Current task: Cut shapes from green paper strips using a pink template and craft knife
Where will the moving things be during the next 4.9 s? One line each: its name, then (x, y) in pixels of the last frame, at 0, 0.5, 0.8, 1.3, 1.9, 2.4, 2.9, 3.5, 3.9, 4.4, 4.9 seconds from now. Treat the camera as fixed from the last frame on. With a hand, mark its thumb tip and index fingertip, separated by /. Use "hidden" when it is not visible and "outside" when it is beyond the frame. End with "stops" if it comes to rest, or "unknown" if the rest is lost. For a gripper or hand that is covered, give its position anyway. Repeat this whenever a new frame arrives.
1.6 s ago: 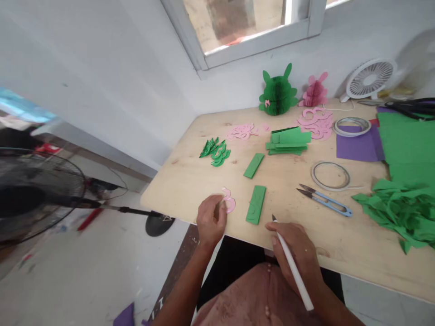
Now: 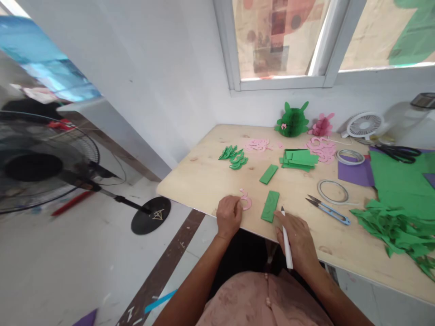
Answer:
white pen: (286, 239) (276, 226) (278, 220) (274, 214) (263, 187) (266, 179) (282, 202) (288, 213) (289, 211) (316, 195) (301, 194)
folded green paper strip with traced outline: (271, 206) (270, 205) (274, 200) (272, 195) (263, 173) (255, 166) (250, 159) stops
folded green paper strip: (269, 174) (269, 174) (269, 174) (268, 171) (251, 167) (249, 164) (243, 159) stops
folded green paper strip: hidden hidden hidden hidden hidden hidden hidden hidden (295, 162) (287, 180) (280, 188)
left hand: (238, 202)/(241, 201) (236, 204)/(241, 201) (258, 188)/(260, 181) (265, 183)/(263, 175) (245, 174)/(242, 169) (252, 175)/(253, 167) (251, 170)/(250, 161) (291, 169)/(291, 162) (289, 163)/(287, 157) (274, 184)/(274, 181) (255, 184)/(254, 179)
right hand: (277, 227)/(274, 214) (268, 219)/(266, 207) (271, 213)/(270, 202) (271, 207)/(265, 196) (261, 183)/(257, 176) (261, 175)/(260, 166) (276, 193)/(272, 184) (282, 199)/(275, 191) (284, 197)/(277, 190) (304, 183)/(309, 171) (294, 185)/(293, 178)

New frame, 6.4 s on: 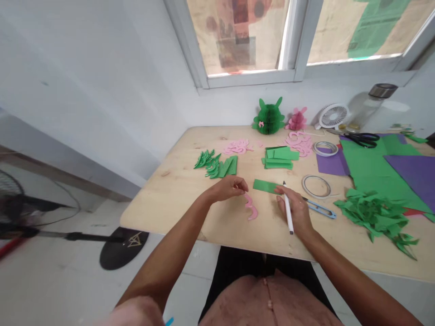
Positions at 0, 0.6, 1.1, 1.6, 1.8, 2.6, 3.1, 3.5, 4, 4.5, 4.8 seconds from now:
white pen: (288, 209) (290, 199) (303, 195) (299, 197) (300, 197) (301, 196) (299, 194) (300, 195) (301, 195) (283, 180) (281, 179)
pink curly paper template: (251, 206) (273, 192) (287, 187) (283, 190) (283, 190) (284, 190) (279, 188) (281, 188) (279, 187) (265, 174) (265, 172)
folded green paper strip: (266, 187) (267, 185) (265, 190) (265, 194) (268, 190) (261, 187) (271, 213) (271, 213) (267, 201) (264, 175) (266, 172)
left hand: (246, 193)/(246, 193) (264, 181)/(262, 177) unknown
right hand: (278, 198)/(276, 189) (275, 189)/(277, 182) (288, 183)/(292, 177) (285, 186)/(288, 178) (285, 185)/(289, 178) (286, 185)/(290, 178) (282, 184)/(287, 176) (284, 184)/(289, 176) (283, 183)/(288, 175) (269, 169)/(274, 163) (268, 169)/(273, 163)

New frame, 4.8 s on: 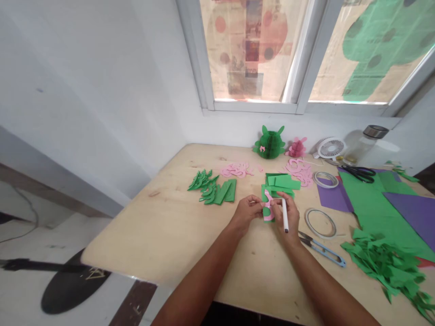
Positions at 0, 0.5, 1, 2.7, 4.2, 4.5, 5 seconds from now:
pink curly paper template: (268, 206) (265, 205) (267, 209) (267, 210) (261, 213) stops
folded green paper strip: (268, 203) (265, 204) (267, 208) (267, 209) (262, 213) stops
left hand: (262, 197)/(264, 199) (266, 204)/(257, 205) (268, 206)/(260, 206) (267, 204)/(263, 206) (261, 198)/(259, 206) stops
right hand: (272, 201)/(276, 194) (269, 203)/(274, 195) (269, 202)/(276, 195) (268, 203)/(274, 196) (262, 205)/(268, 199) stops

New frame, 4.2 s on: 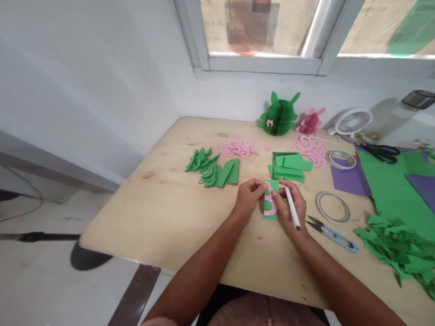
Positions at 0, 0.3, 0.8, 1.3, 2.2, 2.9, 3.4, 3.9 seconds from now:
left hand: (271, 184)/(267, 191) (270, 183)/(266, 190) (269, 182)/(265, 189) (267, 179)/(262, 187) (267, 180)/(262, 188) (262, 180)/(263, 180) stops

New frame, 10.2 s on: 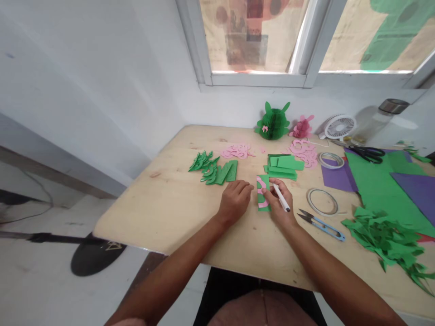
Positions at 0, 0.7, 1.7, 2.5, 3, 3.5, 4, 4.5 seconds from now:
white pen: (281, 197) (280, 199) (278, 199) (280, 197) (278, 199) (278, 198) (277, 199) (270, 218)
pink curly paper template: (262, 193) (260, 196) (259, 197) (257, 202) (257, 205) (257, 207) (257, 206) (255, 204)
folded green paper strip: (264, 193) (261, 196) (261, 197) (258, 202) (258, 204) (259, 205) (257, 205) (255, 205)
left hand: (251, 190)/(256, 191) (252, 199)/(258, 201) (254, 201)/(258, 201) (253, 203)/(254, 205) (255, 204)/(252, 208) (257, 204)/(251, 208) (252, 209)/(253, 210) (245, 211)/(256, 207)
right hand: (262, 190)/(268, 181) (259, 191)/(264, 184) (257, 193)/(264, 186) (265, 189)/(269, 183) (265, 190)/(268, 184) (265, 190)/(268, 183) (264, 191)/(266, 184) (258, 209)/(253, 203)

